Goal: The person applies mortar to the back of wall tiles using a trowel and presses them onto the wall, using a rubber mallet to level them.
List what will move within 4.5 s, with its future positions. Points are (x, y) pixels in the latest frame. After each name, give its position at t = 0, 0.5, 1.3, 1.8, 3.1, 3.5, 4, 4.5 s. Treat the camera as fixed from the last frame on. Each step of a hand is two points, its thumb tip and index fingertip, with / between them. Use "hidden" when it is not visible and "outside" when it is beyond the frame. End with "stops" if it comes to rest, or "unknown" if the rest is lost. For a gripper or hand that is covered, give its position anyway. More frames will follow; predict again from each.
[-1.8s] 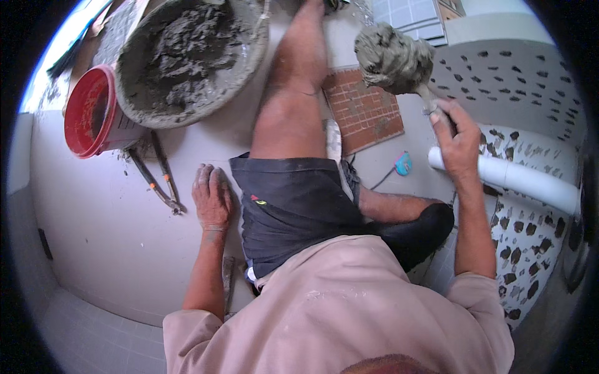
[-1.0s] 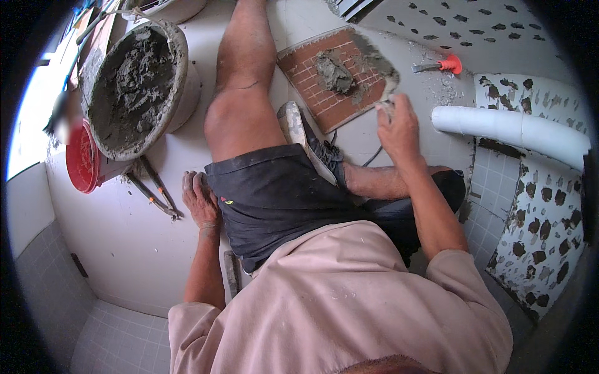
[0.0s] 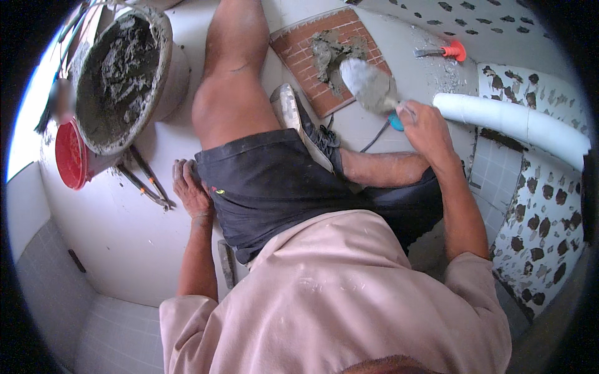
pointed masonry trowel with wooden handle: (377, 93) (355, 60) (356, 108) (361, 106) (344, 81) (365, 54) (354, 46) (324, 61)
right hand: (402, 108)/(406, 110) (386, 65)/(383, 77) (383, 116)/(385, 122) (389, 124)/(392, 119) (375, 85)/(378, 96) (393, 72)/(397, 68) (377, 50)/(375, 61) (345, 60)/(347, 73)

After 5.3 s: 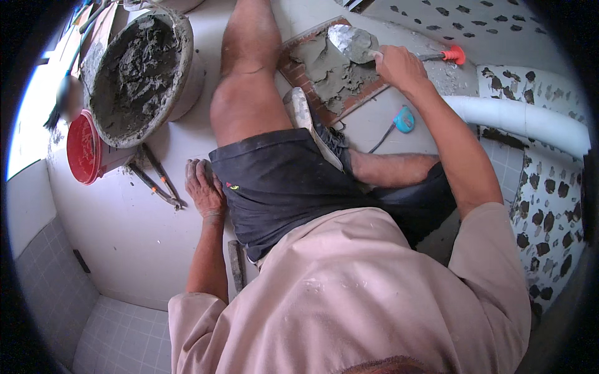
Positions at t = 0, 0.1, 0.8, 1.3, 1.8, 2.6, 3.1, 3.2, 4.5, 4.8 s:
pointed masonry trowel with wooden handle: (361, 48) (363, 47) (329, 79) (326, 72) (361, 101) (378, 69) (365, 103) (364, 105) (372, 55) (344, 58)
right hand: (381, 58)/(388, 60) (383, 50)/(390, 56) (355, 80)/(349, 95) (346, 71)/(361, 77) (389, 108)/(393, 107) (396, 72)/(402, 82) (388, 114)/(385, 122) (386, 114)/(382, 122) (391, 70)/(396, 74) (360, 66)/(364, 80)

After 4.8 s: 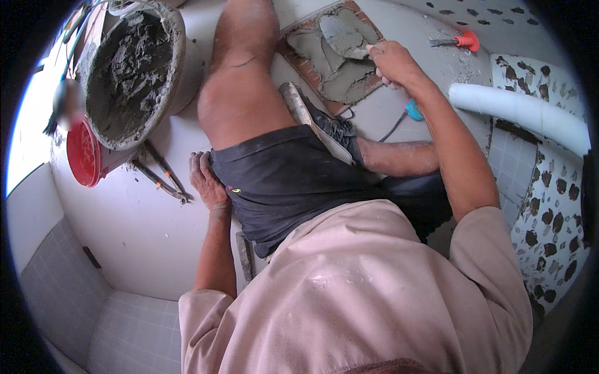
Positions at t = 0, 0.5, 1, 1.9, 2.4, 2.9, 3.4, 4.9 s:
pointed masonry trowel with wooden handle: (350, 41) (326, 59) (369, 96) (352, 72) (396, 79) (380, 83) (371, 27) (123, 43)
left hand: (215, 168)/(205, 153) (216, 168)/(205, 152) (213, 168)/(204, 152) (212, 167)/(203, 152) (215, 168)/(204, 153) (214, 167)/(205, 152) (213, 168)/(204, 153) (217, 150)/(195, 142)
right hand: (368, 49)/(373, 64) (347, 59)/(357, 62) (396, 102)/(401, 104) (382, 78)/(388, 79) (416, 98)/(423, 101) (400, 104)/(402, 101) (390, 36)/(397, 38) (163, 9)/outside

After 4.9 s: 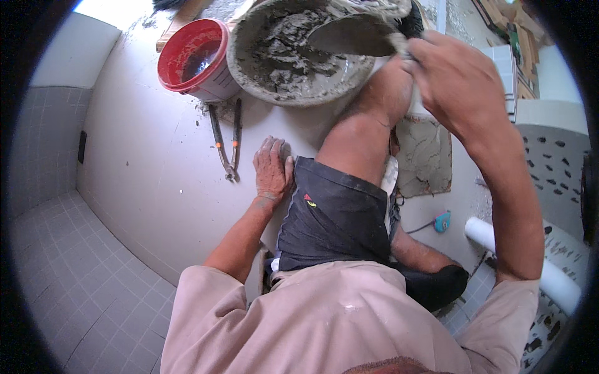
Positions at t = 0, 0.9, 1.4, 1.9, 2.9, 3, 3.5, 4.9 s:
pointed masonry trowel with wooden handle: (368, 36) (308, 49) (306, 62) (302, 67) (299, 71) (305, 74) (322, 39) (440, 181)
left hand: (289, 159)/(279, 138) (309, 135)/(297, 115) (306, 136)/(291, 115) (306, 135)/(293, 118) (305, 134)/(292, 114) (305, 133)/(294, 114) (303, 134)/(292, 113) (278, 131)/(265, 114)
right hand: (418, 62)/(421, 47) (337, 44)/(341, 40) (344, 42)/(351, 40) (340, 74)/(338, 71) (326, 70)/(327, 67) (329, 66)/(338, 60) (354, 31)/(370, 39) (427, 206)/(434, 200)

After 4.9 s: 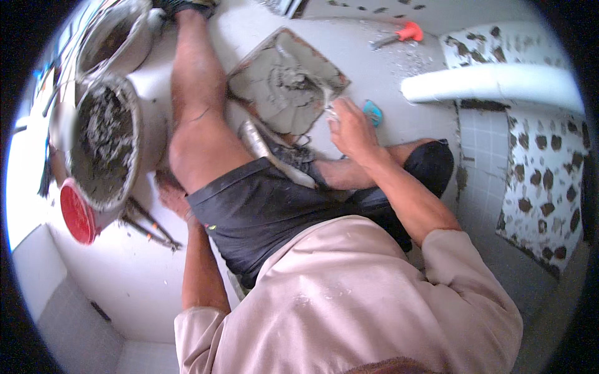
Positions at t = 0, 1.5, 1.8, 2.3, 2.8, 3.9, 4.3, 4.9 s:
pointed masonry trowel with wooden handle: (320, 88) (331, 100) (317, 106) (306, 86) (324, 110) (306, 73) (293, 72) (328, 89)
right hand: (331, 121)/(332, 110) (355, 115)/(360, 114) (349, 110)/(349, 121) (331, 82)/(331, 94) (350, 105)/(357, 107) (322, 74)/(333, 78) (315, 76)/(322, 79) (352, 88)/(358, 101)

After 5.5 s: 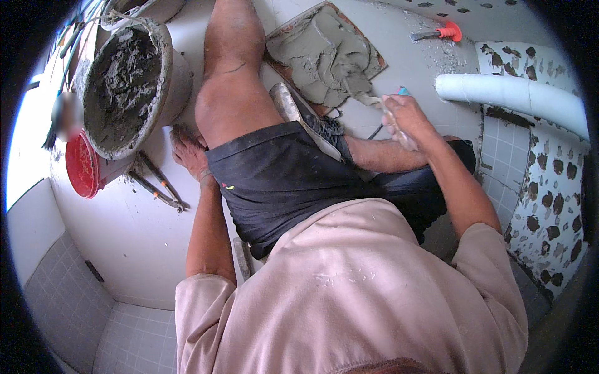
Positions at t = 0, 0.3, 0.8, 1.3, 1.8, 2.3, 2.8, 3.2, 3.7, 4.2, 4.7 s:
pointed masonry trowel with wooden handle: (359, 89) (331, 79) (359, 53) (378, 76) (239, 1) (118, 89) (128, 104) (171, 85) (237, 76) (164, 100) (109, 57)
left hand: (198, 138)/(179, 130) (200, 133)/(181, 127) (200, 136)/(181, 129) (203, 131)/(183, 127) (214, 130)/(190, 125) (201, 130)/(172, 129) (199, 123)/(178, 120) (197, 111)/(160, 126) (197, 103)/(160, 123) stops
right hand: (385, 97)/(380, 109) (353, 80)/(356, 80) (374, 55)/(386, 67) (396, 89)/(401, 95) (306, 31)/(307, 22) (144, 84)/(151, 76) (140, 85)/(151, 72) (214, 94)/(203, 81) (292, 95)/(274, 81) (186, 82)/(202, 95) (108, 23)/(112, 7)

